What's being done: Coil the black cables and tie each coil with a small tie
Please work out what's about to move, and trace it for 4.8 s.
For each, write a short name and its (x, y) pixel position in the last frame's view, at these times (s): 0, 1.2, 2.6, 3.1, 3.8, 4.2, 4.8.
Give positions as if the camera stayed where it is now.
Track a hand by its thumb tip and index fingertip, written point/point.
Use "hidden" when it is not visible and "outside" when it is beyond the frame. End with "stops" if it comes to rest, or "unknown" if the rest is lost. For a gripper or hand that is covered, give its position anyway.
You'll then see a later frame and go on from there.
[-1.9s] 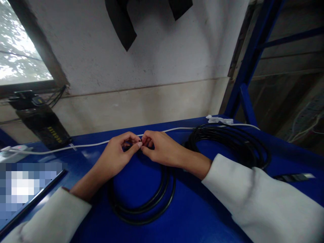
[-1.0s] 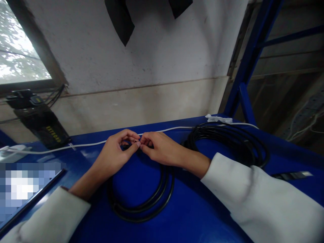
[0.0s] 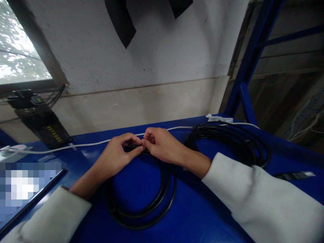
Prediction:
coiled black cable: (142, 186) (144, 193) stops
left hand: (144, 146)/(144, 146) (146, 148)/(147, 154) (140, 138)/(141, 135) (142, 138)/(142, 136) (142, 137)/(141, 135) (141, 137)/(139, 135) (140, 139)/(141, 138)
right hand: (145, 142)/(144, 144) (144, 138)/(143, 139) (140, 137)/(139, 139) (146, 137)/(145, 139) (142, 139)/(141, 138) (143, 138)/(143, 138) (144, 141)/(146, 142)

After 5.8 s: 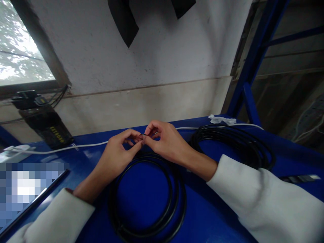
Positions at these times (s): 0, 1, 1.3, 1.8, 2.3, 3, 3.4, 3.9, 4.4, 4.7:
coiled black cable: (147, 198) (147, 198) (147, 198) (147, 198) (147, 198) (146, 195) (147, 191) (147, 189) stops
small black twist tie: (143, 137) (141, 139) (141, 139) (141, 138) (129, 135) (114, 140) (119, 140) hidden hidden hidden
left hand: (143, 141)/(145, 139) (142, 141)/(145, 144) (142, 142)/(144, 145) (141, 142)/(144, 144) (130, 133)/(129, 137) (115, 139)/(116, 139) (118, 141)/(122, 140) (120, 143)/(127, 145) (121, 145)/(126, 151) (117, 140)/(123, 140)
right hand: (145, 138)/(145, 138) (146, 142)/(144, 139) (147, 139)/(142, 139) (146, 137)/(142, 138) (138, 150)/(141, 144) (140, 162)/(140, 155) (140, 162)/(136, 157) (139, 161)/(136, 157) (138, 161)/(135, 157) (138, 161)/(138, 152)

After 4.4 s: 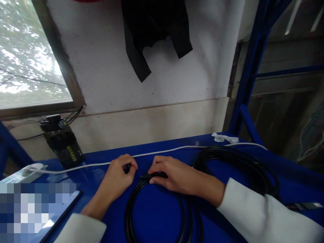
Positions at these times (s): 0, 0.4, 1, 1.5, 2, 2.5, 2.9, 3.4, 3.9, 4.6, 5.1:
coiled black cable: (161, 214) (161, 214) (160, 192) (166, 185) (173, 180) (175, 176) (176, 189) (179, 223) stops
coiled black cable with capped plugs: (237, 172) (237, 172) (237, 172) (237, 172) (237, 172) (240, 153) (236, 154) hidden (169, 194) (172, 200) (174, 203)
left hand: (133, 166)/(138, 171) (128, 160)/(133, 160) (127, 155)/(130, 155) (152, 173)/(154, 168) (158, 176)/(164, 175) (162, 173)/(167, 173) (163, 172)/(168, 173) (159, 163)/(162, 168) (149, 150)/(154, 154) (161, 158)/(162, 157) (162, 164)/(162, 160)

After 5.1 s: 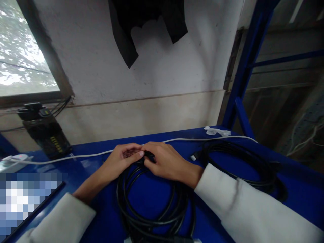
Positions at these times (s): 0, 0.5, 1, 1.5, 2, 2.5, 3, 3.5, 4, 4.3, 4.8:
left hand: (147, 154)/(148, 151) (147, 156)/(148, 153) (146, 155)/(148, 152) (145, 150)/(148, 150) (143, 149)/(147, 148) (143, 149)/(146, 147) (143, 150)/(145, 149) (144, 150)/(145, 149) (148, 154)/(146, 152) (149, 156)/(145, 152) (146, 154)/(145, 153)
right hand: (146, 158)/(140, 156) (147, 159)/(142, 155) (147, 157)/(142, 154) (146, 152)/(143, 153) (144, 153)/(143, 152) (145, 153)/(144, 153) (145, 153)/(145, 153) (147, 150)/(146, 152) stops

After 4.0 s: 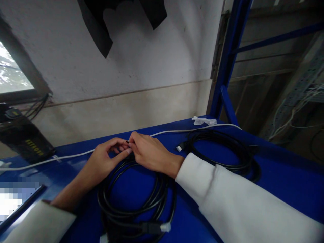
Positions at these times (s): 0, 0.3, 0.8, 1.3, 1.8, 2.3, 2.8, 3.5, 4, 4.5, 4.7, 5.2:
left hand: (132, 149)/(131, 147) (133, 151)/(130, 147) (130, 149)/(129, 148) (129, 148)/(130, 149) (130, 148)/(130, 148) (129, 147)/(129, 149) (129, 147)/(128, 150) (129, 148)/(132, 146) (129, 150)/(131, 146) (130, 148)/(131, 140) (129, 147)/(130, 138) (127, 146)/(131, 137)
right hand: (133, 147)/(131, 145) (133, 147)/(131, 146) (132, 146)/(131, 146) (130, 146)/(129, 147) (133, 149)/(128, 148) (132, 151)/(131, 150) (132, 149)/(132, 151) (131, 149)/(132, 148) (131, 147)/(132, 145) (132, 137)/(131, 138) (130, 142)/(128, 142) (128, 141)/(127, 142)

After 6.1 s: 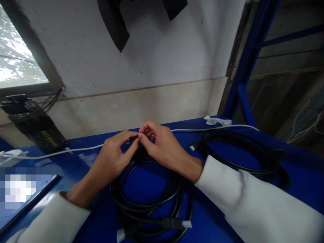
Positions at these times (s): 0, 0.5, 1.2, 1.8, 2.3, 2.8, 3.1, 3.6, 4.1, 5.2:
coiled black cable: (240, 154) (240, 154) (240, 154) (240, 154) (240, 154) (240, 154) (240, 154) (237, 155) (250, 152) outside
small black twist tie: (139, 136) (129, 135) (122, 143) hidden hidden hidden hidden hidden hidden hidden
left hand: (139, 141)/(143, 137) (130, 139)/(133, 138) (120, 146)/(124, 146) (116, 147)/(121, 147) (119, 140)/(122, 142) (141, 148)/(144, 146) (142, 154)/(147, 149) (143, 153)/(145, 153) stops
right hand: (140, 134)/(138, 135) (141, 137)/(139, 137) (141, 140)/(140, 141) (142, 140)/(140, 141) (142, 139)/(141, 140) (197, 137)/(192, 123) (209, 137)/(203, 132) (222, 138)/(216, 130) (229, 127)/(227, 127) (276, 0)/(260, 21)

